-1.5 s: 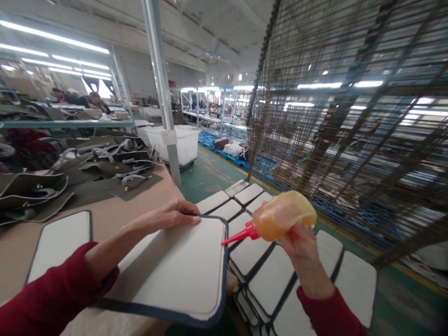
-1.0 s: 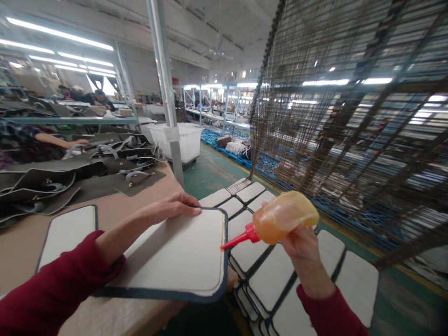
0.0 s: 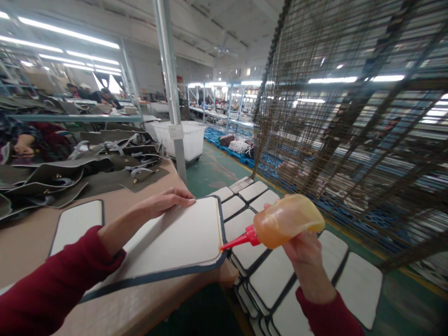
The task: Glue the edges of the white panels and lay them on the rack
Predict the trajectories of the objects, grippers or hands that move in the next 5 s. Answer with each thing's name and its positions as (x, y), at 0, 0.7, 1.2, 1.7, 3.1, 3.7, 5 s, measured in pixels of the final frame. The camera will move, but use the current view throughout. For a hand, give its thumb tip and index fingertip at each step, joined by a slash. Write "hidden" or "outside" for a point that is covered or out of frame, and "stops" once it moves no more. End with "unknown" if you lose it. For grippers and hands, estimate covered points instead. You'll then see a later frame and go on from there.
glue squeeze bottle with red nozzle: (283, 221) (287, 218) (280, 210) (270, 204) (259, 207) (262, 210) (267, 222)
white panel with dark edging: (165, 245) (172, 251) (181, 249) (185, 249) (179, 254) (184, 244) (189, 224)
left hand: (196, 203)/(196, 210) (192, 203)/(188, 206) (192, 201)/(187, 204) (189, 202)/(188, 205) (187, 198)/(189, 198) (189, 188)/(196, 186) (186, 180)/(193, 180)
right hand: (300, 226)/(291, 199) (299, 223)/(302, 200) (291, 214)/(295, 195) (278, 205)/(280, 193) (269, 208)/(270, 195) (273, 212)/(273, 198) (278, 226)/(274, 202)

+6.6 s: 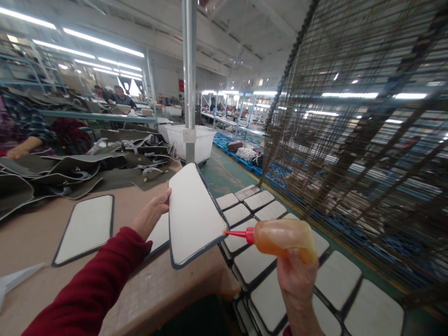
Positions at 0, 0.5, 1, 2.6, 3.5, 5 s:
glue squeeze bottle with red nozzle: (279, 238) (257, 235) (227, 238) (290, 223) (292, 218) (294, 233)
white panel with dark edging: hidden hidden (195, 204) (177, 240) (169, 249) (165, 244)
right hand: (288, 242)/(296, 227) (272, 233)/(273, 224) (241, 234)/(233, 228) (310, 224)/(298, 210) (308, 223)/(306, 197) (314, 242)/(301, 203)

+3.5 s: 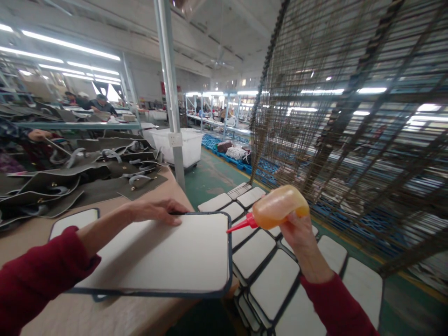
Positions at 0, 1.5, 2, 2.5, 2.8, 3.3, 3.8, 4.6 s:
glue squeeze bottle with red nozzle: (277, 208) (278, 221) (281, 218) (283, 218) (285, 217) (282, 215) (281, 217) (278, 220)
white panel with dark edging: (161, 254) (157, 249) (158, 244) (164, 245) (172, 242) (182, 244) (190, 246) (197, 245)
left hand: (183, 225)/(190, 225) (179, 220)/(189, 224) (179, 217)/(191, 217) (183, 212)/(195, 211) (186, 212)/(196, 209) (193, 214)/(201, 212) (198, 214)/(204, 215) (203, 211)/(206, 216)
right hand: (289, 211)/(288, 188) (294, 227)/(283, 193) (295, 223)/(288, 195) (294, 222)/(297, 202) (295, 221)/(300, 204) (291, 218)/(301, 204) (289, 220)/(294, 207) (286, 223)/(290, 209)

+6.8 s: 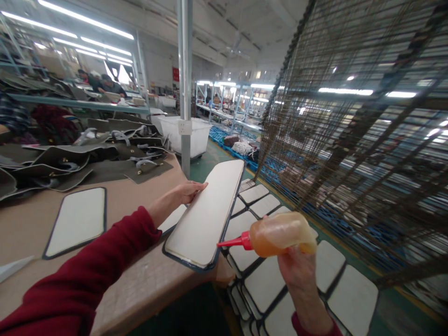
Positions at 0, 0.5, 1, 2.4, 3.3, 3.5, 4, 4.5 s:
glue squeeze bottle with red nozzle: (278, 234) (274, 239) (273, 193) (268, 192) (275, 201) (261, 214) (254, 213) (250, 259)
white panel with dark edging: (209, 211) (205, 202) (212, 223) (209, 228) (201, 228) (196, 228) (201, 228) (223, 226)
left hand: (211, 186)/(211, 185) (203, 181)/(202, 183) (219, 191)/(216, 193) (217, 201)/(221, 194) (208, 202)/(214, 195) (205, 200)/(211, 193) (210, 203)/(215, 197) (229, 208)/(232, 198)
right hand: (291, 242)/(291, 217) (289, 241)/(286, 219) (280, 192)/(290, 185) (274, 193)/(283, 188) (283, 204)/(291, 197) (269, 216)/(274, 209) (260, 215)/(271, 207) (255, 260)/(268, 240)

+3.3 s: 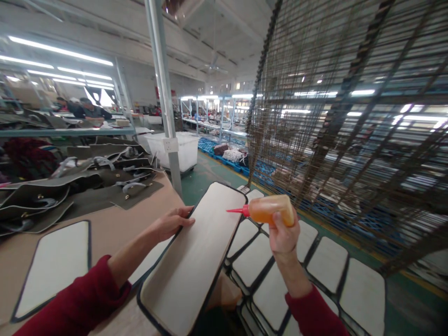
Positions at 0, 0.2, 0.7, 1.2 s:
glue squeeze bottle with red nozzle: (267, 210) (255, 225) (248, 226) (250, 279)
white panel with dark edging: (196, 252) (191, 252) (196, 251) (220, 243)
left hand: (200, 222)/(206, 213) (197, 221)/(203, 211) (202, 222)/(208, 214) (224, 223)/(226, 212)
right hand: (275, 212)/(283, 204) (263, 227)/(268, 218) (254, 227)/(265, 217) (256, 279)/(266, 253)

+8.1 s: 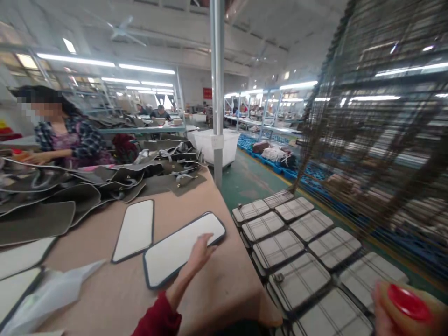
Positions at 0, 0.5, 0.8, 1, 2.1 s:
glue squeeze bottle with red nozzle: hidden (309, 243) (305, 234) (302, 220) (302, 191)
white panel with dark edging: (182, 249) (184, 246) (181, 245) (186, 243) (204, 236)
left hand: (215, 247)/(216, 236) (206, 230)/(201, 222) (204, 224)/(203, 216) (209, 217)/(210, 217) (241, 229)/(243, 236)

